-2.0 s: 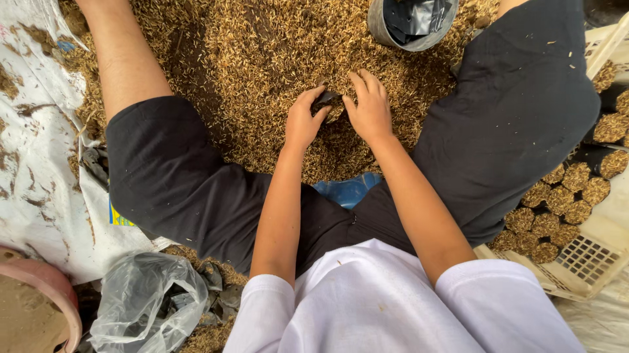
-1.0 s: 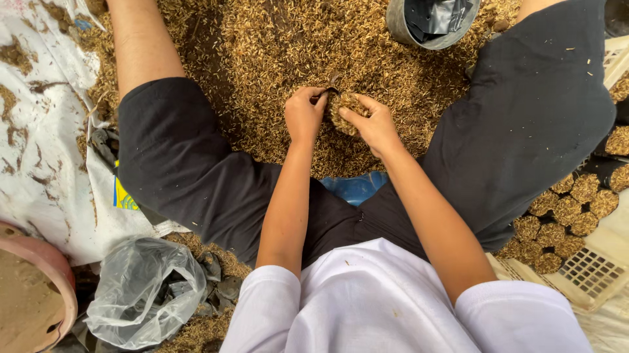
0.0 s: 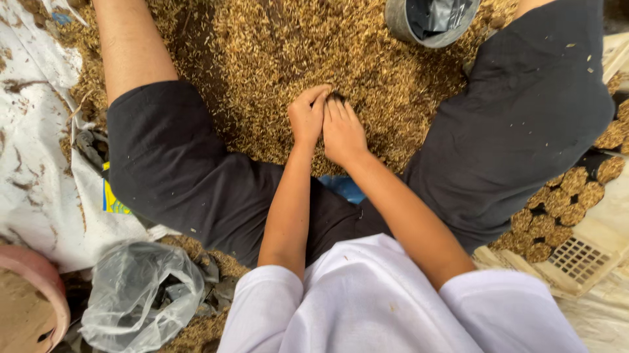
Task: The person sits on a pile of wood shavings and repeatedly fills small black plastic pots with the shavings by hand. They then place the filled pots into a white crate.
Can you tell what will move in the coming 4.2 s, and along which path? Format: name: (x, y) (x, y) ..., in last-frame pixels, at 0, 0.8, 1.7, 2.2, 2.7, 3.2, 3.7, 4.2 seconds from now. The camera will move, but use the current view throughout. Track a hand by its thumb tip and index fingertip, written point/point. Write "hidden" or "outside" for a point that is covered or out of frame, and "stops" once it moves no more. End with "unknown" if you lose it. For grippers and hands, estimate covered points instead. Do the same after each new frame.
small black plastic pot filled with shavings: (333, 101) (307, 111) (328, 106) (328, 106) (328, 106) (328, 106) (327, 103) (327, 108)
left hand: (323, 89)/(325, 83) (304, 118)/(294, 103) (361, 201)/(361, 164) outside unknown
right hand: (330, 134)/(327, 99) (316, 106)/(316, 98) (364, 110)/(366, 100) (361, 117)/(355, 111) (334, 108)/(329, 94) (359, 128)/(377, 108) (342, 109)/(337, 96) (351, 101)/(343, 80)

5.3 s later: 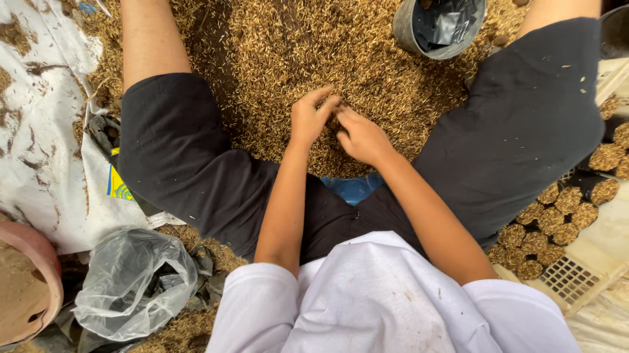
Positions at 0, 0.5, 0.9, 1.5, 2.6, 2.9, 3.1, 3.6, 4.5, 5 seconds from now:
left hand: (329, 97)/(328, 91) (328, 111)/(321, 118) (316, 92)/(315, 100) (311, 94)/(313, 97) (322, 96)/(325, 90) (329, 99)/(329, 93) (321, 91)/(324, 84) (334, 112)/(329, 97) (334, 94)/(334, 87) (332, 93)/(332, 90)
right hand: (341, 139)/(340, 109) (329, 150)/(330, 114) (326, 133)/(326, 109) (334, 127)/(350, 98) (323, 142)/(330, 107) (321, 150)/(325, 113) (326, 133)/(324, 104) (353, 141)/(349, 119) (360, 110)/(360, 95) (336, 133)/(335, 107)

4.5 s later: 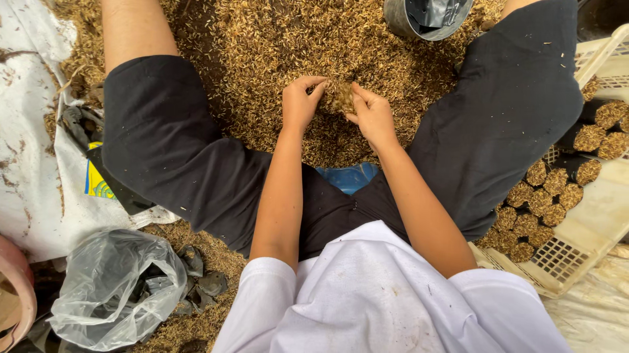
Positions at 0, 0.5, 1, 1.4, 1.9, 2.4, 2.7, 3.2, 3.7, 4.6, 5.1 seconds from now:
small black plastic pot filled with shavings: (335, 98) (332, 100) (327, 102) (327, 102) (326, 98) (317, 100) (334, 101) (324, 102) stops
left hand: (325, 82)/(325, 76) (323, 82)/(323, 79) (315, 131)/(311, 117) (316, 117)/(316, 108) (323, 103)/(317, 92) (302, 98)/(305, 81) (320, 103)/(331, 79) (317, 103)/(300, 104) (309, 95)/(304, 110) (312, 91)/(305, 107) (314, 90)/(308, 100)
right hand: (352, 99)/(351, 84) (328, 124)/(326, 97) (335, 136)/(357, 123) (334, 110)/(331, 106) (337, 102)/(334, 89) (336, 111)/(331, 103) (347, 105)/(341, 95) (330, 91)/(334, 81) (347, 17)/outside (319, 127)/(335, 85) (316, 147)/(321, 94)

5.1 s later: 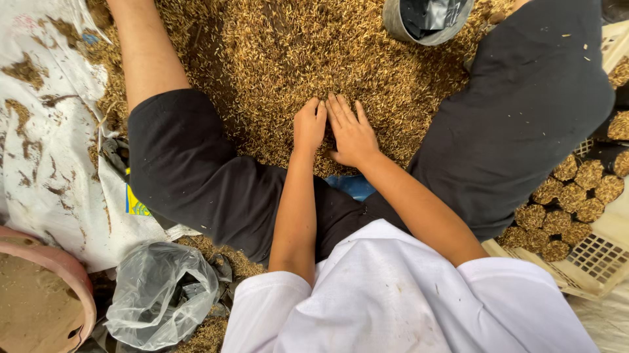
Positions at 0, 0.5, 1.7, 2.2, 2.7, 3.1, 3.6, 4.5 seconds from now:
small black plastic pot filled with shavings: (330, 112) (324, 110) (358, 53) (578, 144) (569, 147) (555, 147) (550, 142) hidden
left hand: (323, 99)/(319, 109) (310, 100)/(310, 93) (232, 95)/(253, 72) (261, 94)/(277, 87) (263, 102)/(277, 101) (268, 106)/(277, 108) (281, 107)/(288, 110) (283, 115)/(289, 119)
right hand: (329, 153)/(331, 102) (317, 132)/(342, 83) (387, 50)/(379, 44) (612, 136)/(608, 138) (595, 142)/(597, 137) (573, 140)/(576, 136) (576, 136)/(577, 132) (593, 83)/(585, 84)

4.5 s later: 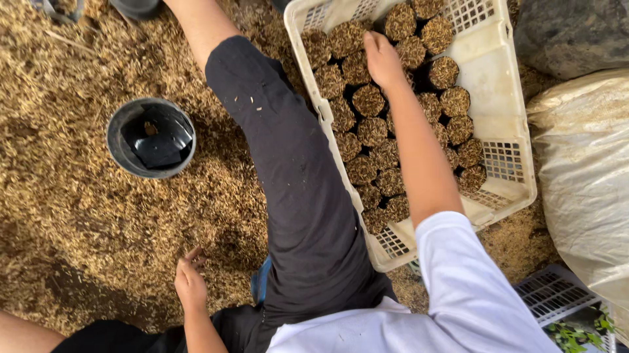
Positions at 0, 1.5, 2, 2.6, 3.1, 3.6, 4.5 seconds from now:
left hand: (180, 258)/(196, 248) (177, 261)/(196, 249) (177, 258)/(195, 248) (165, 265)/(187, 254) (173, 261)/(191, 251) (174, 262)/(192, 252) (170, 266)/(188, 259)
right hand: (366, 33)/(371, 30) (417, 91)/(419, 98) (409, 81)/(412, 89) (436, 83)/(436, 83) (413, 74)/(413, 77) (416, 105)/(406, 99) (405, 85)/(402, 78)

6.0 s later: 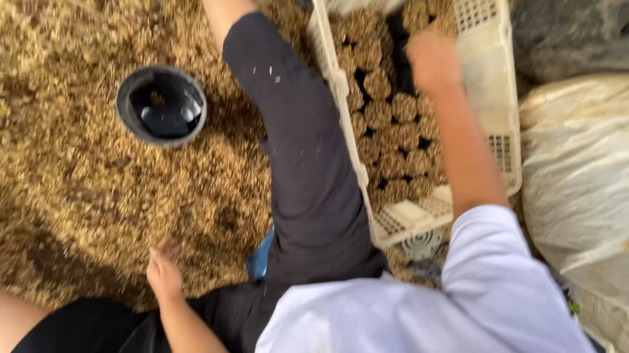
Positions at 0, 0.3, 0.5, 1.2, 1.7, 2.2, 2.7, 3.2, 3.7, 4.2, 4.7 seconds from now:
empty folded black plastic pot: hidden hidden hidden hidden hidden (162, 83) (173, 189) (192, 188) (189, 187) (177, 190) (182, 200)
left hand: (150, 246)/(168, 237) (183, 224)/(174, 221) (183, 222)/(179, 217) (188, 209)/(189, 200) (184, 214)/(185, 204) (174, 214)/(175, 204) (159, 203)/(141, 206) (199, 198)/(192, 191) (186, 198)/(182, 191) (177, 208)/(159, 199) (179, 213)/(159, 201)
right hand: (428, 61)/(422, 54) (389, 17)/outside (207, 79)/(197, 70) (189, 77)/(189, 79) (209, 79)/(196, 68) (170, 91)/(153, 81) (196, 179)/(195, 174) (207, 193)/(204, 189) (201, 180)/(200, 177) (195, 182)/(192, 173) (204, 187)/(194, 184)

